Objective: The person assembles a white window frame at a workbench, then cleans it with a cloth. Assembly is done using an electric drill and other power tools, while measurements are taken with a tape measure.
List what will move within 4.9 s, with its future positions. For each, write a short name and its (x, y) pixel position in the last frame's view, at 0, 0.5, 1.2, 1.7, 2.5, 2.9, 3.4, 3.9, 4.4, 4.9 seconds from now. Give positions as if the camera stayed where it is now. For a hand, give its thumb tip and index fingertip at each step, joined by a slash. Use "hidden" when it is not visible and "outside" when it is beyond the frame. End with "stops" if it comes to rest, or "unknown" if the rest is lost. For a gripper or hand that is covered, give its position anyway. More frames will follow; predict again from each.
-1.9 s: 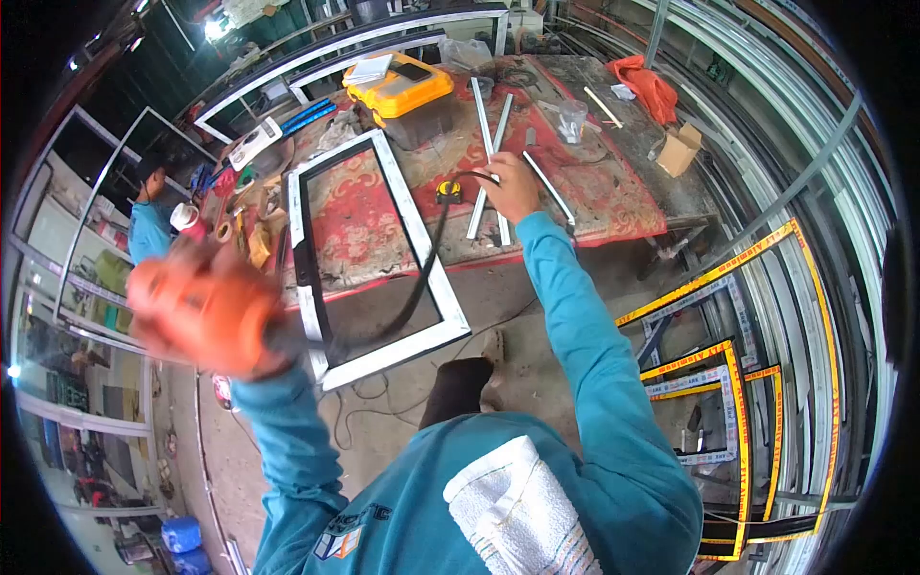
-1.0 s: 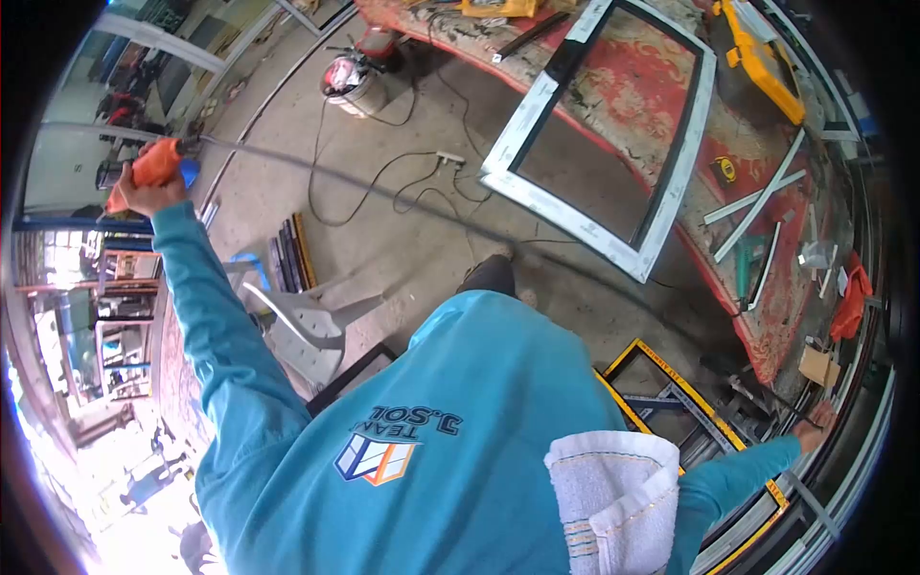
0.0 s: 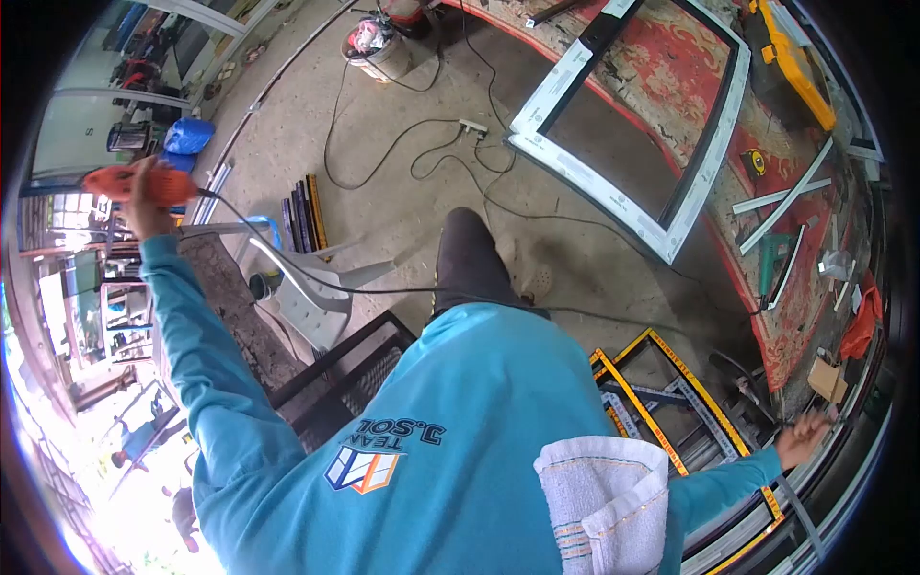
orange corded rotary drill: (139, 184) (394, 223) (359, 205) (432, 170) stops
white power strip: (473, 126) (473, 126) (473, 126) (473, 126) (473, 126) (471, 126) (460, 112) (463, 118) stops
chunky black plug with cord: (480, 135) (480, 135) (480, 135) (480, 135) (481, 132) (471, 124) (481, 132) (478, 97) stops
left hand: (147, 169)/(152, 160) (401, 235)/(400, 229) (367, 214)/(368, 211) (435, 179)/(432, 174) (438, 179)/(434, 177) (466, 126)/(466, 115) (458, 111)/(457, 109) (458, 115)/(459, 113) stops
right hand: (820, 426)/(827, 410) (517, 307)/(523, 309) (475, 227)/(477, 243) (488, 142)/(485, 144) (477, 133)/(487, 136) (472, 130)/(479, 128) (481, 138)/(486, 137) (511, 101)/(512, 104) (489, 132)/(489, 130) (470, 137)/(474, 135)

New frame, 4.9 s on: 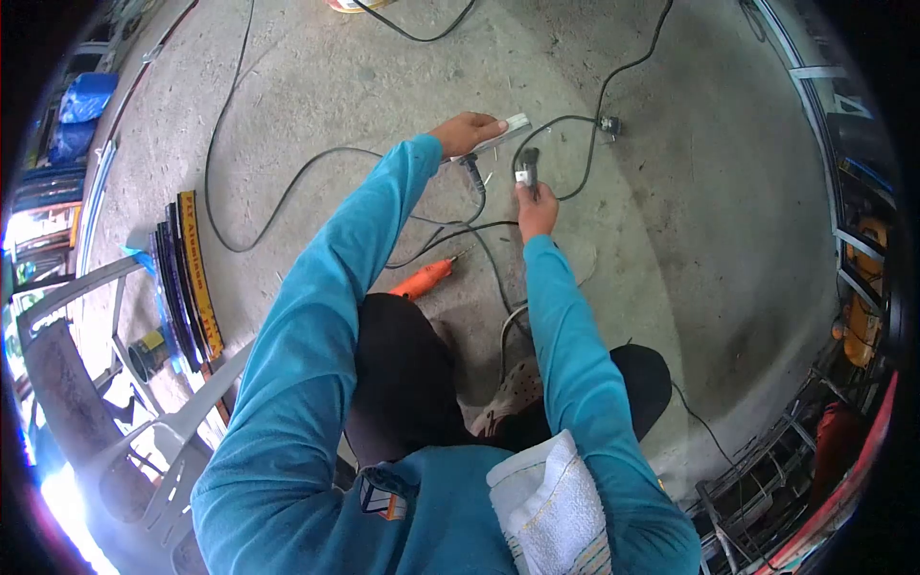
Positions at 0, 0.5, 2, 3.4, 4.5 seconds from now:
small white plug with cable: (522, 178) (490, 161) (482, 167) stops
left hand: (507, 127)/(497, 127) (512, 126)/(503, 128) (505, 134)/(497, 134) (509, 156)/(504, 148) (415, 287)/(415, 277)
right hand: (518, 185)/(526, 181) (497, 175)/(499, 173) (537, 176)/(527, 173) (524, 178)/(530, 175) (586, 208)/(583, 212)

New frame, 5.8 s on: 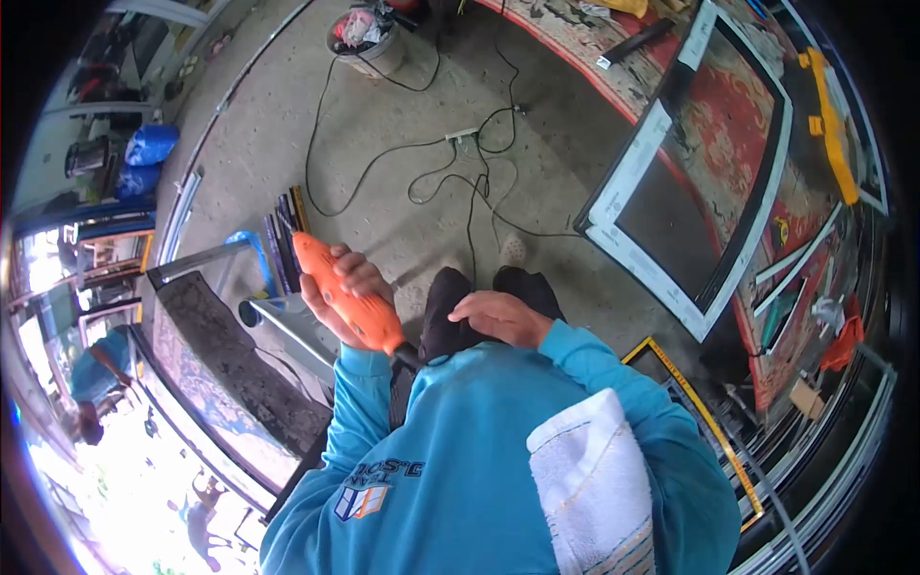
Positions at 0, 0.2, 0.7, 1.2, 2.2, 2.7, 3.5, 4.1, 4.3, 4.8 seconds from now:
orange corded rotary drill: (349, 295) (316, 295) (223, 314) (197, 332) (441, 294) (698, 345) (641, 457) (617, 426) (568, 367) (512, 333)
left hand: (302, 279)/(333, 255) (270, 271)/(293, 257) (192, 311)/(209, 263) (172, 319)/(182, 282) (445, 298)/(428, 246) (516, 259)/(507, 262) (439, 192)/(445, 194) (471, 233)/(465, 228) (527, 288)/(534, 278) (532, 296)/(531, 292)
right hand: (467, 330)/(454, 313) (468, 321)/(467, 307) (476, 282)/(468, 246) (440, 257)/(446, 249) (474, 334)/(477, 274) (686, 373)/(636, 294) (670, 506)/(675, 388) (626, 410)/(655, 381) (557, 349)/(603, 330) (506, 353)/(523, 332)

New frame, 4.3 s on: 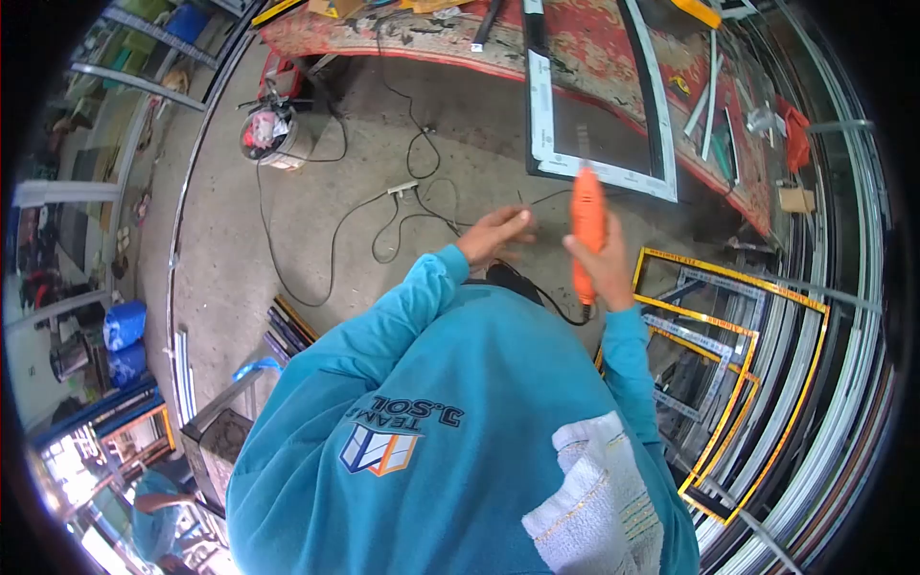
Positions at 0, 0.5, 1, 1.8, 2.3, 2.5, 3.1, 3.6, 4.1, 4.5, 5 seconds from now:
orange corded rotary drill: (586, 233) (529, 251) (547, 275) (619, 263) (658, 273) (665, 255) (641, 188) (622, 164) (640, 169) (646, 132) (626, 118)
left hand: (523, 215)/(523, 215) (530, 226)/(527, 230) (556, 255)/(543, 253) (632, 251)/(613, 242) (672, 264)/(652, 252) (675, 244)/(659, 234) (631, 154)/(636, 164) (587, 159)/(572, 164) (618, 160)/(596, 177) (626, 133)/(618, 142) (600, 126)/(603, 137)
right hand: (572, 239)/(593, 208) (539, 279)/(540, 262) (554, 304)/(553, 289) (621, 290)/(616, 270) (663, 284)/(659, 263) (675, 270)/(667, 244) (638, 212)/(650, 168) (626, 156)/(614, 123) (645, 166)/(626, 131) (656, 140)/(629, 111) (627, 120)/(607, 102)

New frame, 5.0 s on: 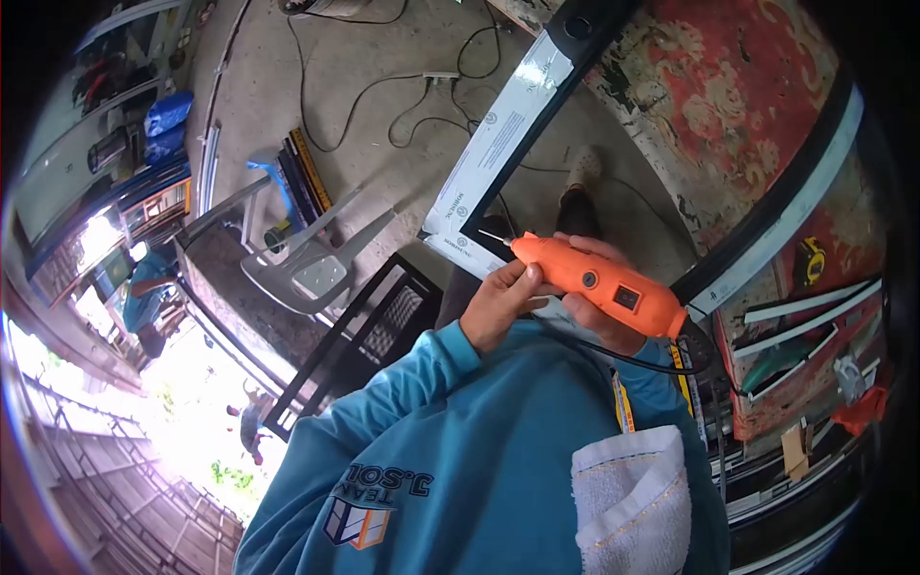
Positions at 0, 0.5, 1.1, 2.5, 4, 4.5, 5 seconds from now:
orange corded rotary drill: (598, 285) (584, 263) (579, 254) (585, 246) (589, 248) stops
left hand: (533, 265)/(556, 262) (518, 253)/(542, 249) (511, 245)/(538, 243) (518, 244)/(543, 247) (522, 245)/(547, 253) stops
right hand: (574, 302)/(581, 242) (558, 280)/(563, 224) (555, 272)/(555, 216) (562, 265)/(554, 225) (566, 267)/(555, 232) stops

